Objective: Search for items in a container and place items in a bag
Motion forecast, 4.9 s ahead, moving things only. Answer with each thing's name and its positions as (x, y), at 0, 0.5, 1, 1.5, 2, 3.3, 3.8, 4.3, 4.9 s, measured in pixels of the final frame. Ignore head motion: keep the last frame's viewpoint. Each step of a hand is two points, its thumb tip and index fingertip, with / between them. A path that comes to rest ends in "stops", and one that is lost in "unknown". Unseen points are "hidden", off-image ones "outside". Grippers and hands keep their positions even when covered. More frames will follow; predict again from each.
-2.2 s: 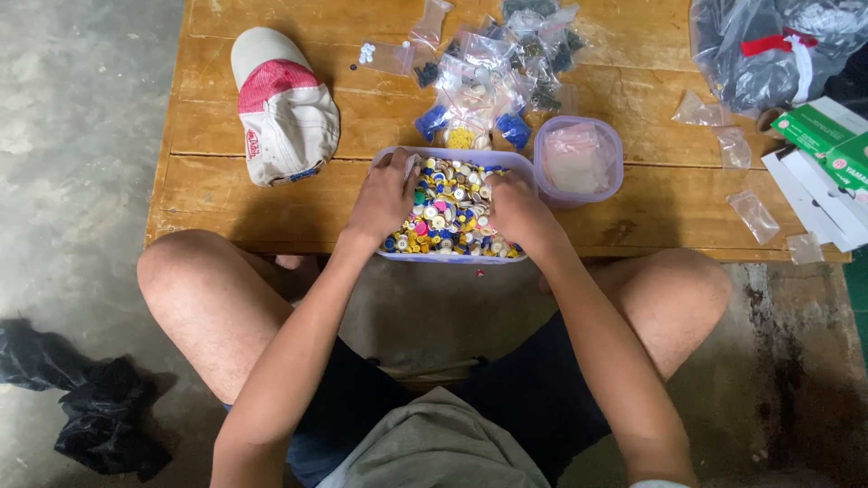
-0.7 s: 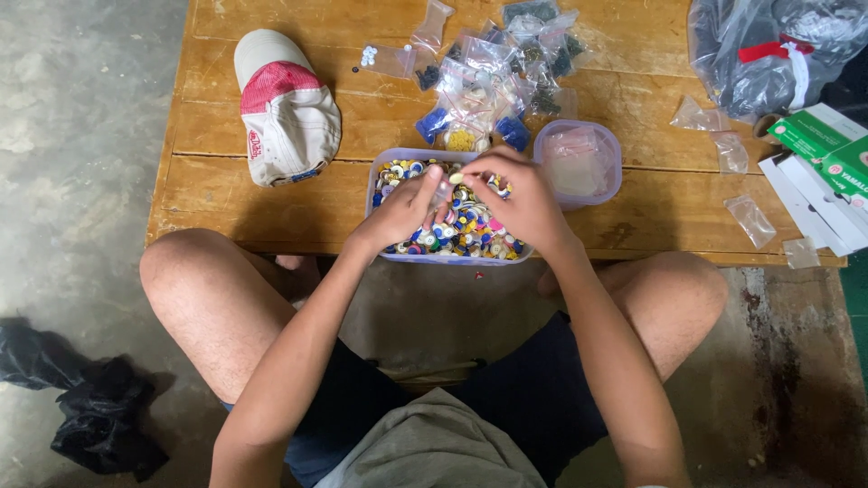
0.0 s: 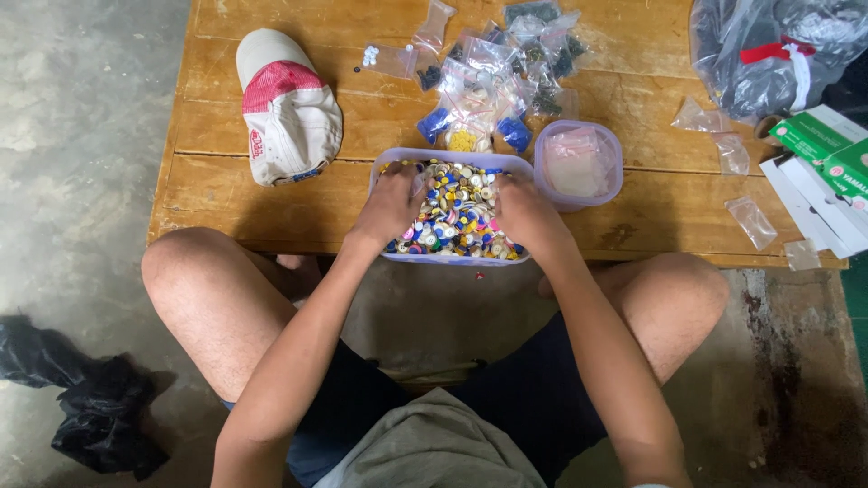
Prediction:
small clear zip bag: (419, 182) (430, 193) (415, 182) (425, 197) (425, 202) (429, 198) (435, 184) (423, 176) (424, 169)
left hand: (429, 191)/(416, 191) (443, 186)/(434, 201) (425, 180)/(427, 194) (441, 211)/(431, 207) (434, 216)/(433, 205) (452, 215)/(439, 208) (444, 194)/(449, 199) (436, 193)/(434, 191) (442, 182)/(447, 173)
right hand: (495, 205)/(497, 195) (476, 191)/(469, 191) (460, 204)/(449, 196) (460, 209)/(455, 199) (466, 214)/(462, 210) (445, 202)/(434, 195) (459, 174)/(456, 168) (450, 223)/(445, 219) (466, 199)/(451, 191)

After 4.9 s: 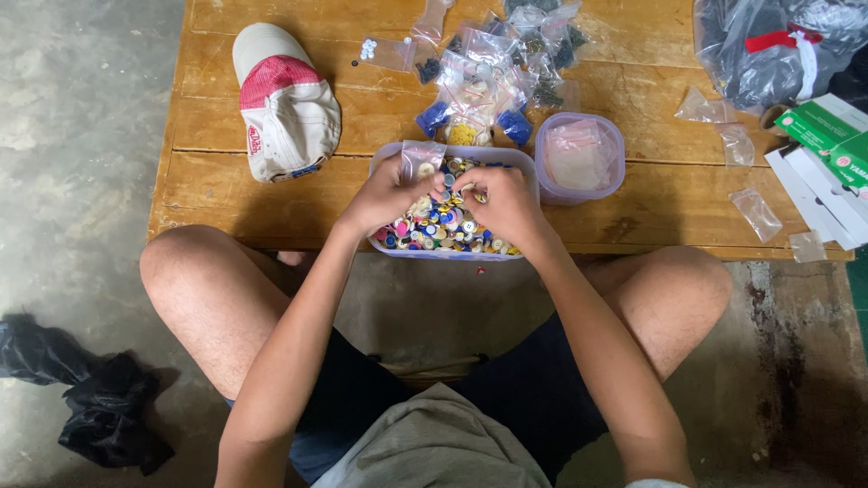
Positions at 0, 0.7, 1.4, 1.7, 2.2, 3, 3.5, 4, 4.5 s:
small clear zip bag: (422, 163) (423, 170) (428, 190) (427, 192) (437, 175) (423, 180) (419, 173) (426, 175) (401, 154)
left hand: (440, 176)/(446, 167) (433, 187)/(442, 180) (456, 196)/(451, 206) (456, 202)/(453, 205) (456, 204)/(458, 181) (434, 200)/(429, 192) (417, 187)/(415, 183) (428, 190)/(430, 197) (406, 169)/(415, 168)
right hand: (466, 193)/(450, 185) (469, 179)/(456, 168) (441, 188)/(440, 179) (439, 192)/(434, 191) (453, 176)/(452, 175) (444, 221)/(443, 225) (464, 202)/(474, 184) (451, 199)/(454, 194) (464, 185)/(449, 178)

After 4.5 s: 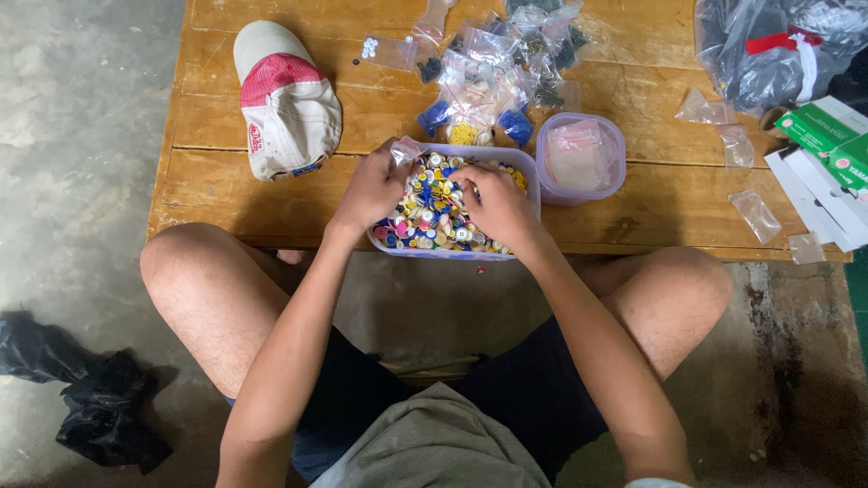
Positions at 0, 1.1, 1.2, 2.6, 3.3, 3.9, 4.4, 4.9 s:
small clear zip bag: (404, 152) (408, 153) (412, 156) (421, 170) (402, 147) (410, 152) stops
left hand: (409, 167)/(417, 166) (411, 159)/(426, 159) (415, 162)/(429, 165) (424, 187)/(423, 183) (413, 155)/(421, 158) (426, 155)/(419, 182) (427, 155)/(415, 156) (422, 158)/(420, 164)
right hand: (467, 183)/(451, 176) (430, 247)/(444, 172) (431, 249)/(443, 171) (480, 192)/(481, 180) (479, 175)/(470, 164) (474, 194)/(475, 178) (473, 176)/(459, 164) (468, 201)/(468, 202)

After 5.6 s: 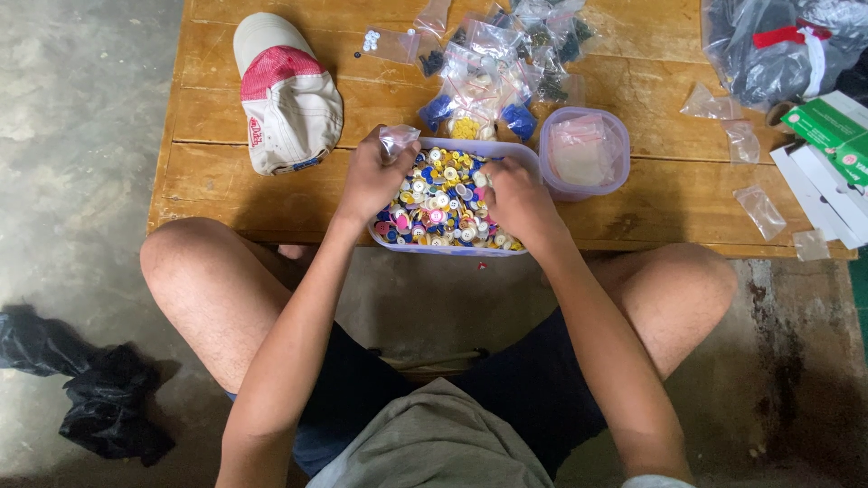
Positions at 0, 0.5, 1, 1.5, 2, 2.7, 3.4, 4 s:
small clear zip bag: (397, 141) (408, 152) (433, 171) (418, 150) (418, 164) (413, 147) (436, 178) (408, 148)
left hand: (414, 152)/(410, 156) (421, 162)/(418, 156) (450, 186)/(442, 182) (437, 153)/(438, 167) (418, 183)/(416, 160) (437, 171)/(432, 156) (460, 186)/(453, 186) (435, 147)/(424, 154)
right hand: (485, 192)/(481, 176) (460, 185)/(455, 179) (453, 163)/(452, 147) (463, 167)/(455, 161) (494, 214)/(496, 217) (472, 183)/(471, 171) (452, 164)/(444, 163) (485, 214)/(486, 200)

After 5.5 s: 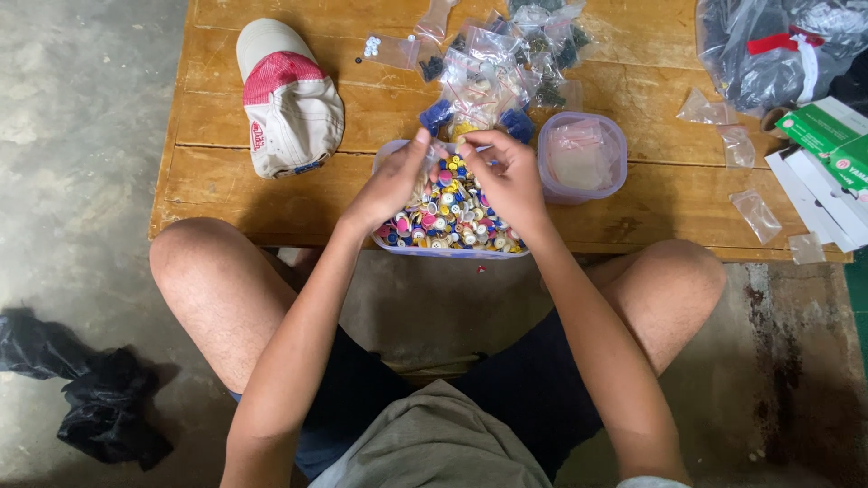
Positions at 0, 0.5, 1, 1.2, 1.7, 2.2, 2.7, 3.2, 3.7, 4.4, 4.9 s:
small clear zip bag: (431, 160) (439, 169) (413, 148) (400, 141) (424, 177) (424, 168) (414, 159) (415, 165) (425, 178) (437, 149) (423, 139)
left hand: (418, 124)/(445, 154) (445, 146)/(458, 154) (397, 112)/(430, 133) (426, 140)/(424, 142) (423, 194)/(425, 179) (434, 178)/(436, 174) (426, 165)/(428, 157) (437, 172)/(433, 169) (450, 192)/(440, 183) (452, 171)/(456, 154) (441, 151)/(444, 146)
right hand: (464, 148)/(462, 139) (453, 155)/(448, 137) (436, 199)/(424, 193) (440, 212)/(430, 212) (456, 206)/(456, 192) (454, 188)/(450, 174) (443, 198)/(437, 191) (441, 193)/(441, 186) (443, 175)/(435, 169) (478, 150)/(481, 150) (474, 193)/(479, 180)

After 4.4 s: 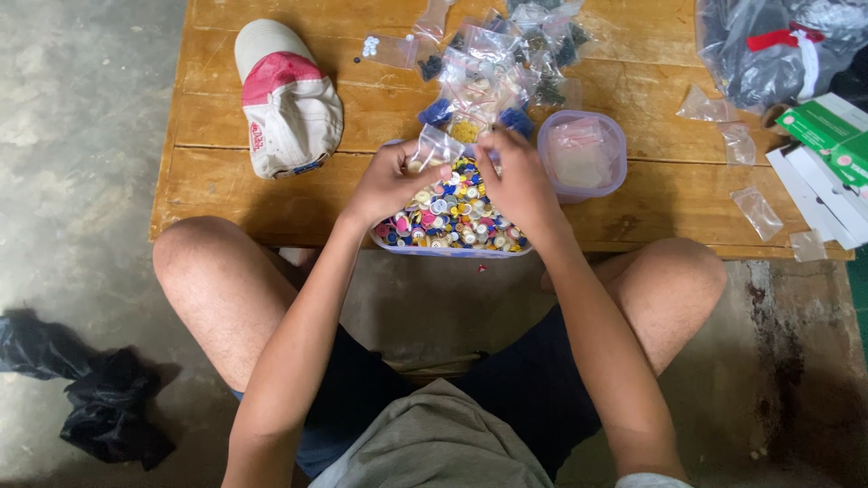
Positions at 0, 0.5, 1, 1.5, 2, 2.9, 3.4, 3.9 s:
small clear zip bag: (434, 149) (420, 139) (405, 131) (407, 133) (410, 134) (411, 134) (405, 128) (403, 131)
left hand: (450, 170)/(454, 154) (438, 151)/(441, 146) (423, 141)/(420, 133) (422, 138)/(420, 136) (421, 138)/(419, 138) (425, 138)/(423, 136) (410, 139)/(410, 140) (411, 137)/(410, 138)
right hand: (475, 150)/(478, 149) (472, 193)/(477, 180) (458, 202)/(464, 195) (466, 174)/(453, 169) (489, 206)/(489, 174) (465, 176)/(436, 168) (426, 196)/(409, 177) (433, 221)/(428, 210)

